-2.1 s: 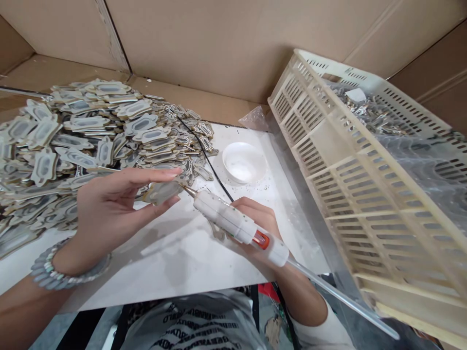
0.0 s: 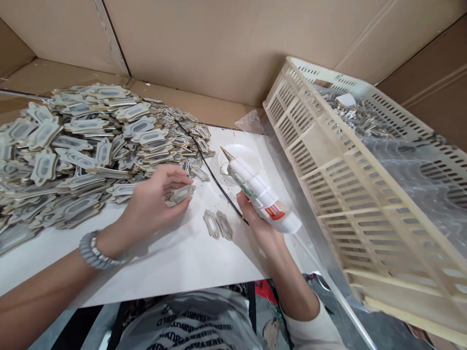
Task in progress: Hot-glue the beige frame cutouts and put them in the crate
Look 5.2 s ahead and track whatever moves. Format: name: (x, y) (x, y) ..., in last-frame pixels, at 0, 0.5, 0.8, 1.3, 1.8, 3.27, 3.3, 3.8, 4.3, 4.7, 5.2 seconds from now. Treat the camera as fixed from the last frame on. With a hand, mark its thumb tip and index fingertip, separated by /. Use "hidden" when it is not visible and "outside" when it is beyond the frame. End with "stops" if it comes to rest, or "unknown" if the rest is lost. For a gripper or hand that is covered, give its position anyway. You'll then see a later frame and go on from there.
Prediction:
white hot glue gun: (258, 193) (259, 191) (259, 190) (251, 203) (233, 217) (251, 203) (251, 203) (253, 198) (238, 203) (231, 206) (264, 185)
beige frame cutout: (181, 193) (199, 195) (194, 190) stops
beige frame cutout: (212, 225) (212, 225) (213, 225) (175, 189) (159, 181) (185, 196) (189, 200) (209, 215) (211, 230) (209, 243) (189, 217)
left hand: (188, 195)/(183, 176) (196, 202)/(212, 185) (199, 226)/(219, 212) (183, 191)/(181, 183) (174, 185)/(174, 184) (190, 204)/(186, 196) (193, 207)/(187, 198) (191, 206)/(204, 198) (208, 250)/(214, 250) (205, 249)/(226, 258) (194, 212)/(203, 209)
right hand: (235, 193)/(246, 210) (238, 193)/(247, 209) (239, 192)/(247, 208) (229, 205)/(233, 211) (226, 215)/(223, 222) (220, 210)/(230, 213) (218, 212)/(229, 213) (223, 217)/(219, 209) (221, 231)/(215, 224) (222, 239)/(215, 232) (240, 199)/(237, 201)

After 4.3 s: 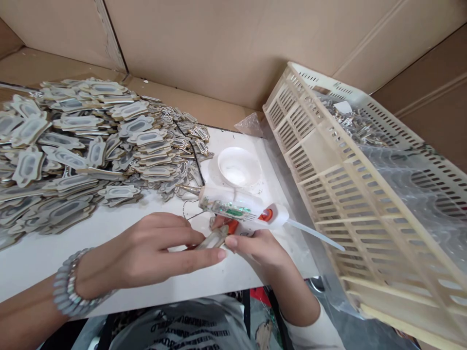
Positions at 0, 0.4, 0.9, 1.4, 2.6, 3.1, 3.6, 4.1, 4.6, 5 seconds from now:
white hot glue gun: (239, 209) (232, 212) (265, 191) (260, 206) (218, 206) (205, 210) (199, 218) stops
beige frame cutout: (213, 240) (211, 256) (191, 229) (184, 198) (161, 182) (161, 186) (178, 200) (176, 203) (173, 205) (172, 209)
left hand: (206, 258)/(213, 259) (204, 259)/(226, 268) (193, 219)/(203, 217) (181, 199)/(191, 187) (170, 177)/(171, 162) (173, 181)/(176, 166) (181, 196)/(192, 186) (179, 199)/(197, 190) (185, 199)/(197, 191) (186, 201)/(196, 193)
right hand: (222, 240)/(215, 231) (223, 249)/(215, 239) (241, 206)/(237, 207) (232, 215)/(238, 222) (231, 220)/(223, 206) (222, 223)/(216, 207) (174, 232)/(173, 227) (181, 219)/(174, 227) (194, 204)/(191, 219) (191, 203)/(189, 218)

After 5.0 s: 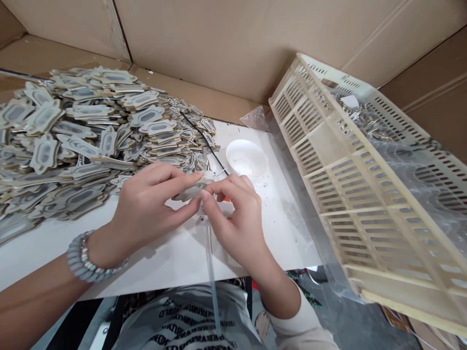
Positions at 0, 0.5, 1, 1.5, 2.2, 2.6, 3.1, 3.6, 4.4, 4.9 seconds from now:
white hot glue gun: (209, 206) (209, 206) (209, 206) (209, 206) (209, 206) (209, 206) (210, 201) (231, 185) (235, 206) (234, 207)
beige frame cutout: (192, 192) (193, 191) (197, 198) (200, 202) (200, 202) (197, 198) (180, 179) (170, 165) (167, 168) (168, 169)
left hand: (198, 188)/(209, 180) (196, 189)/(208, 180) (198, 193)/(212, 188) (202, 200)/(216, 191) (206, 204)/(218, 196) (204, 198)/(217, 187) (192, 177)/(196, 166) (181, 163)/(182, 151) stops
right hand: (204, 190)/(202, 204) (201, 185)/(205, 201) (194, 193)/(210, 184) (194, 201)/(215, 193) (189, 207)/(212, 187) (235, 199)/(245, 185) (231, 213)/(225, 189) (241, 203)/(234, 178) (223, 217)/(224, 213) (223, 219)/(222, 214)

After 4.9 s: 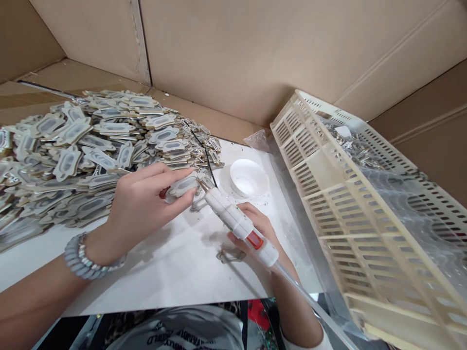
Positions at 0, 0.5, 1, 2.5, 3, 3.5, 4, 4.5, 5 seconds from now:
white hot glue gun: (238, 224) (236, 224) (234, 228) (274, 201) (287, 197) (290, 196) (278, 204) (243, 230) (240, 229)
beige frame cutout: (184, 186) (184, 186) (183, 187) (197, 201) (199, 199) stops
beige frame cutout: (231, 256) (231, 256) (231, 256) (231, 256) (231, 256) (233, 254) (191, 196) (192, 183) (189, 183)
left hand: (194, 183)/(193, 170) (194, 183)/(194, 172) (193, 183)/(192, 172) (206, 201)/(206, 192) (206, 201)/(205, 195) (227, 258)/(234, 245) (201, 194)/(207, 193) (185, 188)/(200, 186) (187, 189)/(195, 187)
right hand: (226, 235)/(226, 230) (227, 235)/(226, 229) (227, 237)/(226, 232) (249, 214)/(246, 206) (259, 210)/(257, 204) (261, 208)/(257, 204) (250, 217)/(251, 213) (235, 236)/(234, 231) (235, 232)/(231, 230)

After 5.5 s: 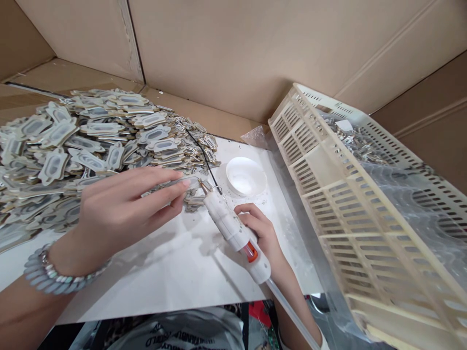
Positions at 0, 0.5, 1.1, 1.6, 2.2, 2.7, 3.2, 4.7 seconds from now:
white hot glue gun: (234, 230) (235, 231) (250, 218) (277, 201) (252, 213) (273, 205) (244, 239) (234, 238)
beige frame cutout: (179, 185) (180, 184) (200, 198) (229, 233) (227, 264) (187, 194) (184, 188) (183, 186)
left hand: (177, 189)/(185, 191) (177, 191)/(184, 191) (191, 203)/(199, 204) (224, 242)/(224, 222) (212, 256)/(236, 262) (194, 199)/(197, 187) (186, 191)/(186, 192) (184, 195)/(184, 196)
right hand: (230, 232)/(227, 233) (230, 233)/(228, 235) (232, 225)/(236, 222) (240, 232)/(237, 214) (235, 243)/(223, 234) (251, 225)/(238, 209) (225, 256)/(231, 245) (219, 252)/(223, 239)

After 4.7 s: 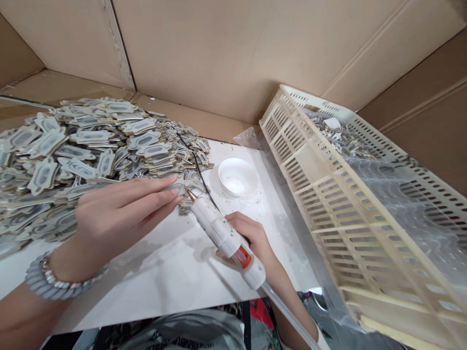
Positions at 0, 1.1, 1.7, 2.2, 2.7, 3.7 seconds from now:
white hot glue gun: (225, 238) (292, 200) (280, 214) (278, 227) stops
beige frame cutout: (171, 190) (75, 162) hidden hidden hidden hidden
left hand: (174, 199)/(174, 199) (84, 160)/(70, 146) (103, 191)/(105, 188) unknown
right hand: (211, 253)/(215, 240) (292, 196)/(269, 195) (270, 207)/(269, 211) (275, 246)/(268, 236) (200, 274)/(200, 256) unknown

